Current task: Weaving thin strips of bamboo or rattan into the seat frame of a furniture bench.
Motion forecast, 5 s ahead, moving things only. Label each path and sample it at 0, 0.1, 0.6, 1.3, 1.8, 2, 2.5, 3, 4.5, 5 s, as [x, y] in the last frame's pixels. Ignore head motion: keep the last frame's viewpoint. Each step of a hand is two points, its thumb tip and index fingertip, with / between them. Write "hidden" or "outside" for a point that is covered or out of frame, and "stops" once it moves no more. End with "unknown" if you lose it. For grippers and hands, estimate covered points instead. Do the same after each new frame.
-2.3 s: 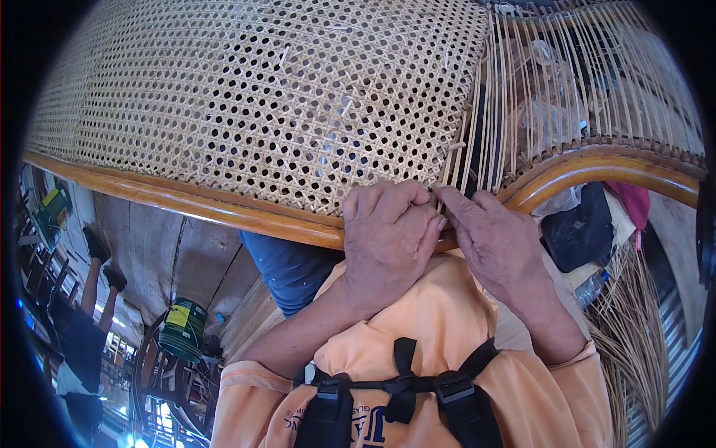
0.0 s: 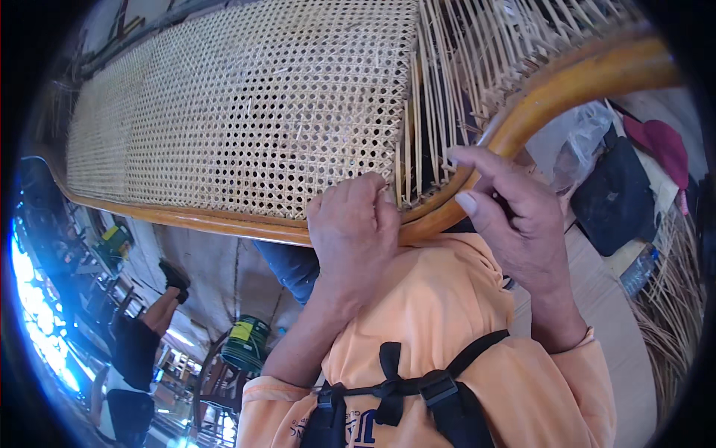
left hand: [383, 201]/[384, 191] [379, 202]/[379, 193] [375, 205]/[373, 193] [381, 203]/[378, 189] [378, 196]/[376, 186] [378, 192]/[377, 184] [383, 195]/[382, 187] [369, 176]/[365, 165] [349, 185]/[328, 143] [343, 379]/[324, 368]
right hand: [463, 199]/[458, 153] [476, 208]/[475, 169] [480, 202]/[472, 176] [482, 194]/[474, 178] unknown

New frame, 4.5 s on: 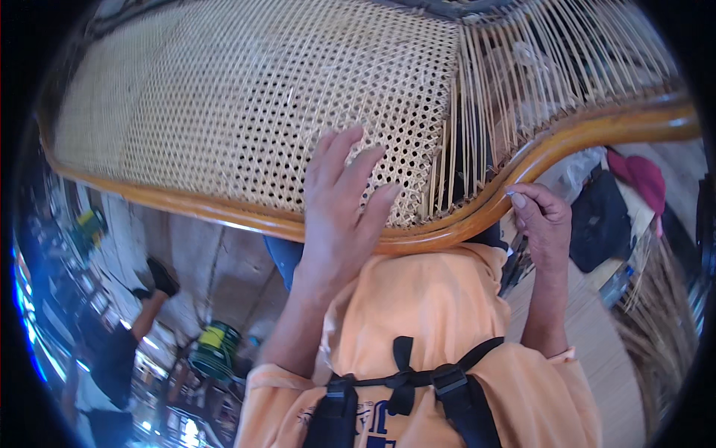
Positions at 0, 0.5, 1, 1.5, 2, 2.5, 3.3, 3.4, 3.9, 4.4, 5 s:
thin metal nail: hidden hidden hidden hidden hidden hidden [438, 182] [426, 185] [421, 210] [429, 203] [501, 155]
left hand: [389, 190]/[374, 148] [412, 373]/[422, 355] [409, 203]/[413, 191] [409, 201]/[413, 190] [415, 193]/[401, 187] [409, 184]/[390, 193] [404, 214]/[400, 215] [407, 217]/[405, 219] [415, 223]/[412, 222] [419, 213]/[415, 208] [423, 202]/[415, 198]
right hand: [514, 198]/[507, 188] [507, 193]/[500, 183] [507, 192]/[502, 180] [509, 192]/[503, 179] [534, 207]/[529, 186] [511, 212]/[512, 204] [455, 182]/[449, 174] [446, 186]/[439, 177] [429, 208]/[431, 199] [435, 202]/[429, 187] [521, 158]/[526, 147]

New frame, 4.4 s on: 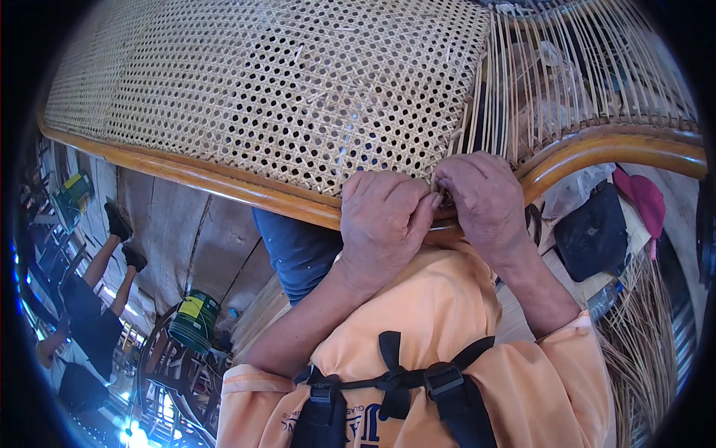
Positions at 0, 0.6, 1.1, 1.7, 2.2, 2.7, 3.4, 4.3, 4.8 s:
thin metal nail: [441, 190] [533, 154] [532, 167] [525, 163] [476, 163] [446, 162] [431, 161] [533, 201] [532, 202]
left hand: [429, 200]/[425, 194] [433, 189]/[426, 182] [431, 165]/[408, 164] [433, 168]/[409, 166] [434, 168]/[409, 167] [416, 172]/[409, 164] [413, 182]/[411, 177] [424, 178]/[424, 168] [421, 177]/[425, 169]
right hand: [448, 190]/[443, 173] [552, 161]/[559, 151] [545, 174]/[549, 166] [544, 167]/[547, 160] [490, 164]/[493, 152] [461, 157]/[459, 154] [451, 161]/[451, 160] [542, 205]/[552, 201] [540, 207]/[548, 202]

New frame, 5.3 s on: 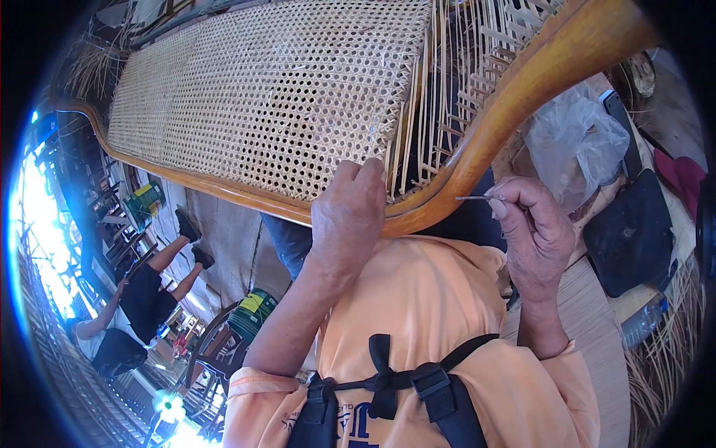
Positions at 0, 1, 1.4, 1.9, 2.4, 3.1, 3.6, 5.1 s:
thin metal nail: [475, 198] [404, 178] [378, 163] [388, 156] [386, 153] [380, 156] hidden hidden
left hand: [378, 179]/[377, 177] [378, 193]/[372, 186] [385, 190]/[376, 187] [387, 186]/[379, 185] [388, 182]/[379, 182] [386, 182]/[378, 182] [391, 180]/[382, 179] [392, 156]/[343, 102]
right hand: [494, 202]/[499, 196] [425, 172]/[426, 157] [381, 146]/[394, 142] [386, 141]/[399, 141] [389, 137]/[395, 140] [389, 147]/[386, 142] [399, 145]/[379, 135] [556, 206]/[554, 197]

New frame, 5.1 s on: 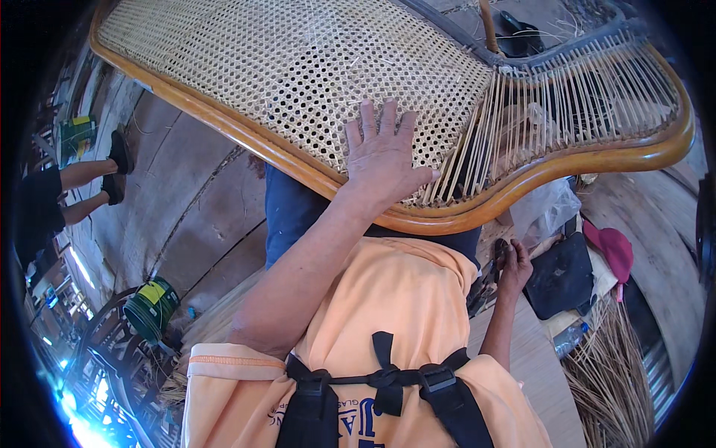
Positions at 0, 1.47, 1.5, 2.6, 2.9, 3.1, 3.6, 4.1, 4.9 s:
translucent plastic bag of pegs: [545, 208] [545, 208] [545, 208] [545, 208] [556, 201] [551, 193] [536, 187] [538, 189] [560, 201]
small wooden peg: hidden hidden hidden hidden hidden hidden hidden [541, 193] [535, 229]
left hand: [430, 171]/[408, 109] [404, 203]/[422, 183] [403, 203]/[422, 182] [393, 195]/[419, 175] [393, 196]/[418, 178] [383, 194]/[417, 176] [374, 178]/[419, 167] [379, 175]/[414, 164] [529, 230]/[524, 220]
right hand: [510, 244]/[509, 239] [490, 253]/[491, 247] [489, 253]/[490, 247] [504, 239]/[496, 245] [532, 216]/[529, 211] [551, 206]/[555, 200] [535, 187]/[536, 183] [542, 194]/[542, 189] [531, 237]/[537, 233]

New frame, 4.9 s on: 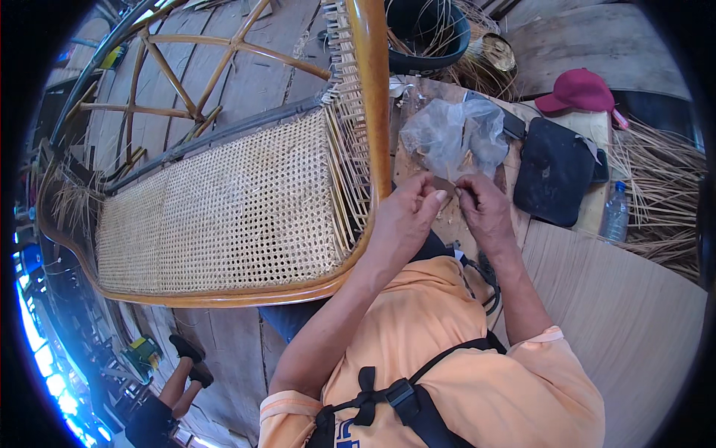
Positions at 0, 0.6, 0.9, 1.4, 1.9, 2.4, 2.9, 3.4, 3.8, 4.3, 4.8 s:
translucent plastic bag of pegs: [453, 137] [450, 134] [451, 138] [445, 138] [437, 131] [436, 130] [439, 127] [438, 125] [440, 125] [428, 140] [428, 140]
small wooden peg: [453, 184] [468, 161] [444, 179] [436, 169] [439, 151] hidden hidden hidden hidden [457, 204] hidden
small wooden peg: hidden hidden hidden hidden hidden hidden hidden hidden [463, 126] [426, 152] [365, 197]
left hand: [439, 195]/[435, 189] [469, 169]/[468, 174] [440, 179]/[440, 183] [432, 175]/[430, 176] [436, 155]/[430, 156] [424, 152]/[420, 145] [428, 151]/[424, 149] [433, 153]/[428, 150] [441, 150]/[439, 146] [445, 221]/[438, 220] [354, 271]/[338, 252]
right hand: [460, 191]/[461, 182] [484, 147]/[480, 140] [473, 148]/[472, 142] [463, 167]/[451, 159] [452, 119]/[452, 114] [443, 125]/[443, 118] [458, 114]/[456, 114] [445, 118]/[449, 117] [465, 123]/[461, 123] [467, 189]/[462, 184] [366, 197]/[359, 187]

